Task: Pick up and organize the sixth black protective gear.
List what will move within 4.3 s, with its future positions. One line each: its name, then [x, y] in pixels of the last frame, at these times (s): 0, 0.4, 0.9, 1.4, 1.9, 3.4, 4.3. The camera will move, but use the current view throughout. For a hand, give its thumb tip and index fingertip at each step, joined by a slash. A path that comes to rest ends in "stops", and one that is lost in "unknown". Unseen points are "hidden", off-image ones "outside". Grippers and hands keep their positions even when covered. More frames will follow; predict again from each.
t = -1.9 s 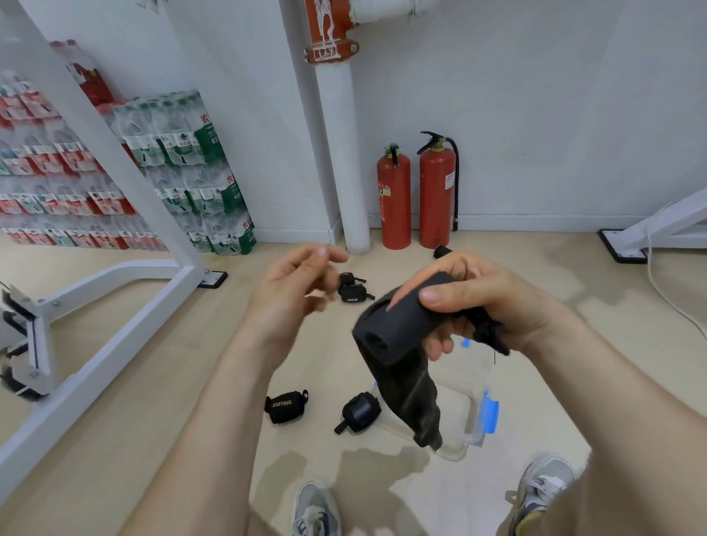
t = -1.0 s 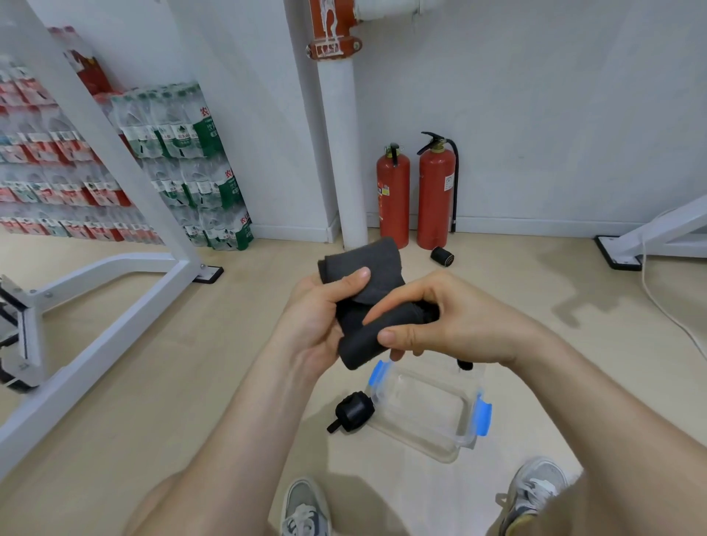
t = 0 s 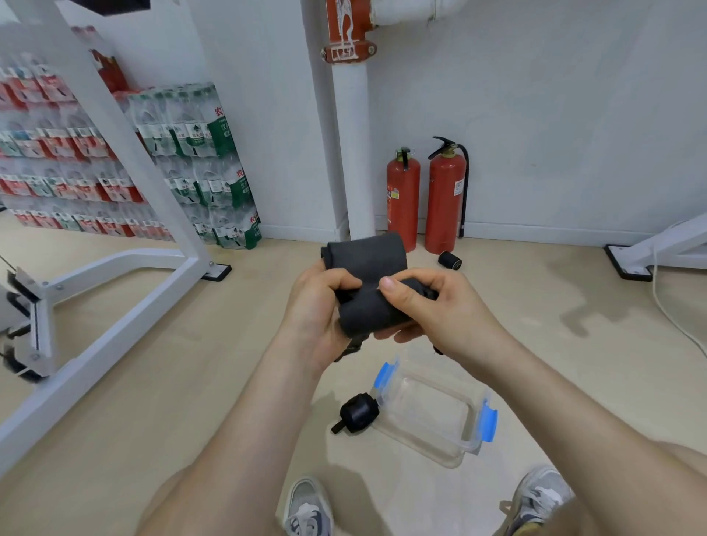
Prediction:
black wrist wrap with thumb loop: [373, 290] [371, 301] [471, 317] [442, 323] [418, 294] [401, 292] [396, 298]
left hand: [364, 277]/[368, 266] [353, 263]/[359, 264] [448, 381]/[446, 273] [393, 347]/[441, 282] [421, 288]/[413, 270] [391, 274]/[376, 262] [398, 282]/[389, 273]
right hand: [380, 284]/[373, 297] [376, 302]/[377, 314] [469, 271]/[450, 299] [445, 270]/[431, 296] [420, 255]/[410, 269] [404, 286]/[385, 267] [401, 275]/[386, 285]

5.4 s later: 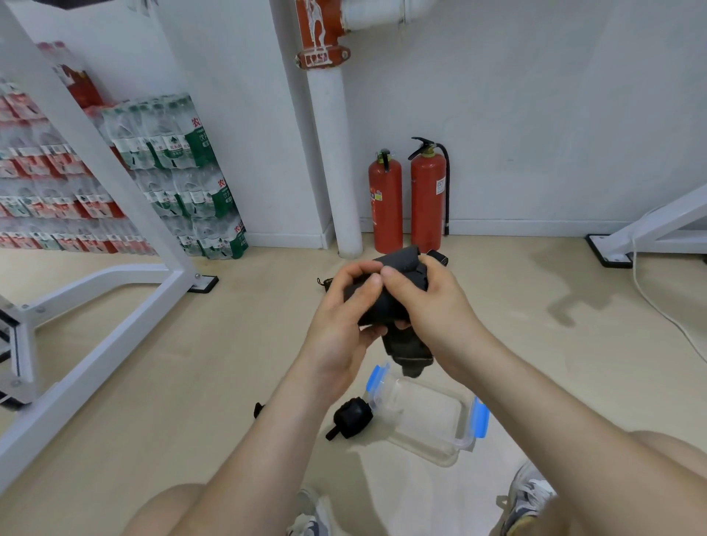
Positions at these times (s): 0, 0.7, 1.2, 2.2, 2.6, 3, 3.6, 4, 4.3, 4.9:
black wrist wrap with thumb loop: [389, 293] [410, 257] [393, 304] [387, 291] [383, 292] [386, 304] [399, 284] [387, 287] [380, 291] [387, 294]
left hand: [387, 283]/[386, 269] [399, 282]/[414, 270] [392, 279]/[384, 257] [379, 288]/[359, 246] [371, 264]/[371, 262] [386, 293]/[366, 259] [383, 283]/[383, 304] [366, 283]/[356, 291] [358, 288]/[349, 285] [373, 264]/[383, 275]
right hand: [385, 265]/[383, 269] [402, 250]/[400, 235] [389, 307]/[393, 255] [391, 254]/[383, 255] [383, 281]/[377, 255] [388, 318]/[376, 287] [393, 282]/[392, 239] [380, 291]/[377, 225] [382, 280]/[370, 231] [385, 302]/[382, 255]

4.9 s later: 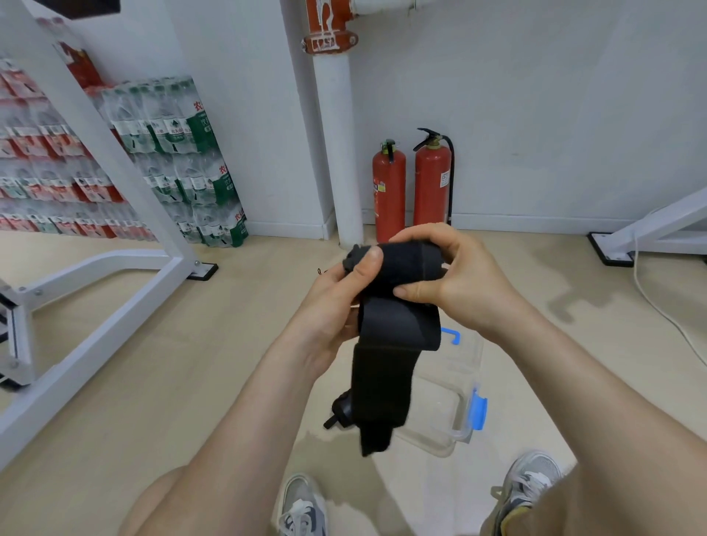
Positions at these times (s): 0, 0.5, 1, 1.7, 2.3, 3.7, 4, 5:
black wrist wrap with thumb loop: [395, 282] [402, 304] [438, 279] [432, 270] [435, 266] [398, 272] [388, 278] [377, 266]
left hand: [382, 250]/[391, 263] [419, 297]/[409, 281] [403, 336]/[407, 310] [417, 356]/[414, 351] [348, 359]/[359, 351] [401, 253]/[395, 298] [388, 260]/[393, 277] [365, 250]/[372, 255]
right hand: [392, 290]/[391, 242] [408, 324]/[389, 299] [450, 308]/[420, 277] [439, 267]/[443, 226] [437, 277]/[436, 241] [387, 283]/[408, 253] [383, 295]/[390, 255] [374, 284]/[381, 240]

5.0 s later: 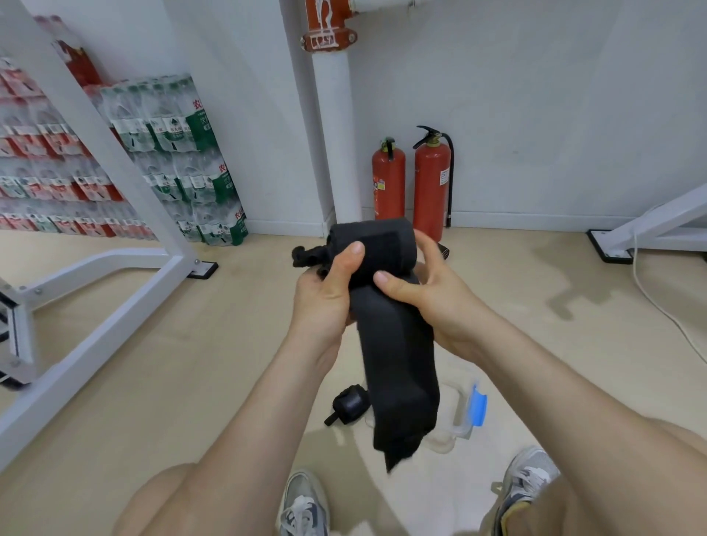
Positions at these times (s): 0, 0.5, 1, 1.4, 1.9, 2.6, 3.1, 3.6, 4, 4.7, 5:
black wrist wrap with thumb loop: [378, 263] [391, 267] [405, 271] [393, 290] [405, 290] [387, 294] [386, 283] [379, 292] [410, 270] [401, 283] [392, 296]
left hand: [366, 247]/[372, 252] [385, 284]/[380, 259] [359, 256]/[318, 189] [395, 319]/[393, 264] [389, 312]/[381, 252] [408, 315]/[388, 266] [393, 296]/[385, 258] [376, 312]/[390, 253] [331, 305]/[368, 210] [398, 331]/[403, 326] [388, 305]/[398, 292]
right hand: [374, 280]/[382, 237] [389, 261]/[368, 270] [387, 269]/[398, 252] [377, 310]/[377, 268] [384, 289]/[380, 296] [381, 277]/[372, 298] [376, 274]/[374, 261] [386, 264]/[372, 269] [419, 234]/[404, 236] [398, 264]/[410, 253] [385, 293]/[394, 265]

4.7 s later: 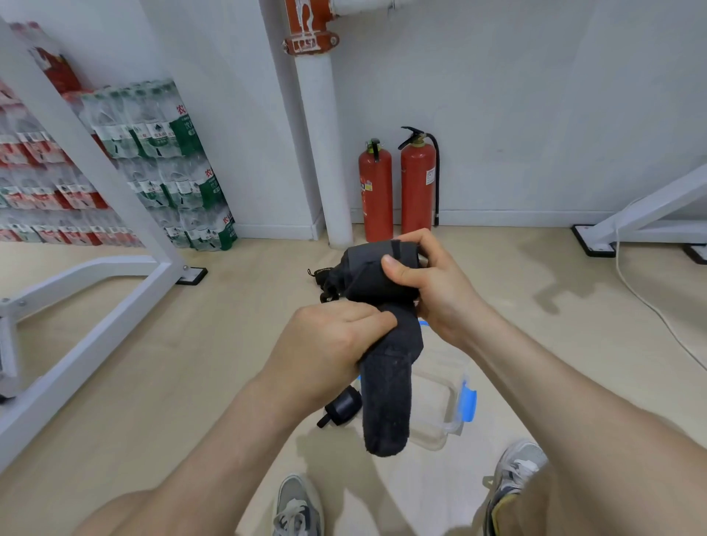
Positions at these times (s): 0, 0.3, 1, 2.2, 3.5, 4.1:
black wrist wrap with thumb loop: [381, 282] [373, 295] [360, 284] [352, 279] [361, 285] [439, 329]
left hand: [378, 329]/[384, 324] [367, 304]/[377, 291] [363, 288]/[362, 260] [339, 270]/[336, 256] [373, 341]/[355, 270] [467, 379]/[445, 316]
right hand: [378, 263]/[389, 253] [366, 293]/[373, 265] [370, 272]/[368, 261] [358, 297]/[346, 249] [362, 320]/[339, 253] [443, 378]/[439, 309]

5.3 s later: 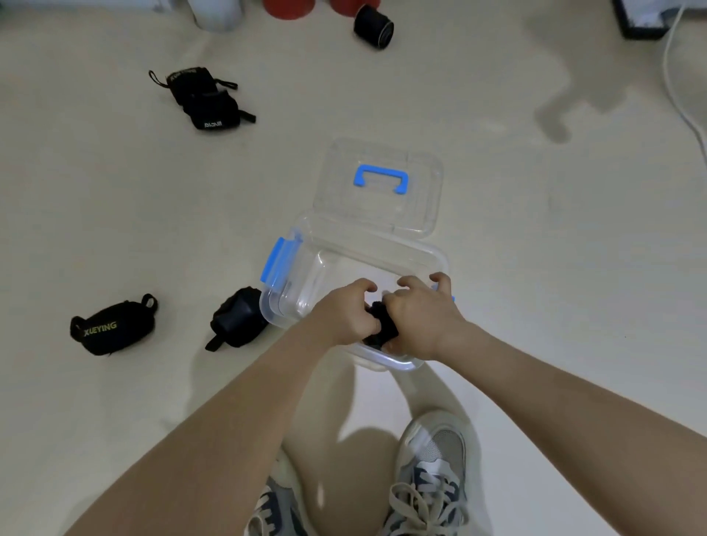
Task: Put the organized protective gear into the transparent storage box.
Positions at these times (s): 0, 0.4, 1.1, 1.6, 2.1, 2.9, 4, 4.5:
black wrist wrap with thumb loop: [380, 325] [295, 259] stops
transparent storage box with blue latches: [351, 293] [351, 293] [254, 243] [235, 238] stops
small black rolled wrap with grey edge: [373, 28] [373, 28] [373, 28] [373, 28] [373, 28] [373, 20] [257, 161] [273, 202]
left hand: [371, 323]/[375, 298] [344, 261]/[357, 252] [187, 261]/[177, 262] [205, 188]/[227, 194] [340, 92]/[358, 94] [390, 45]/[383, 8] [264, 142]/[232, 139] [272, 203]/[262, 184]
right hand: [385, 338]/[395, 318] [393, 262]/[392, 244] [306, 218]/[323, 184] [346, 140]/[328, 150] [418, 70]/[399, 65] [389, 16]/[396, 6] [292, 152]/[277, 147] [299, 201]/[288, 183]

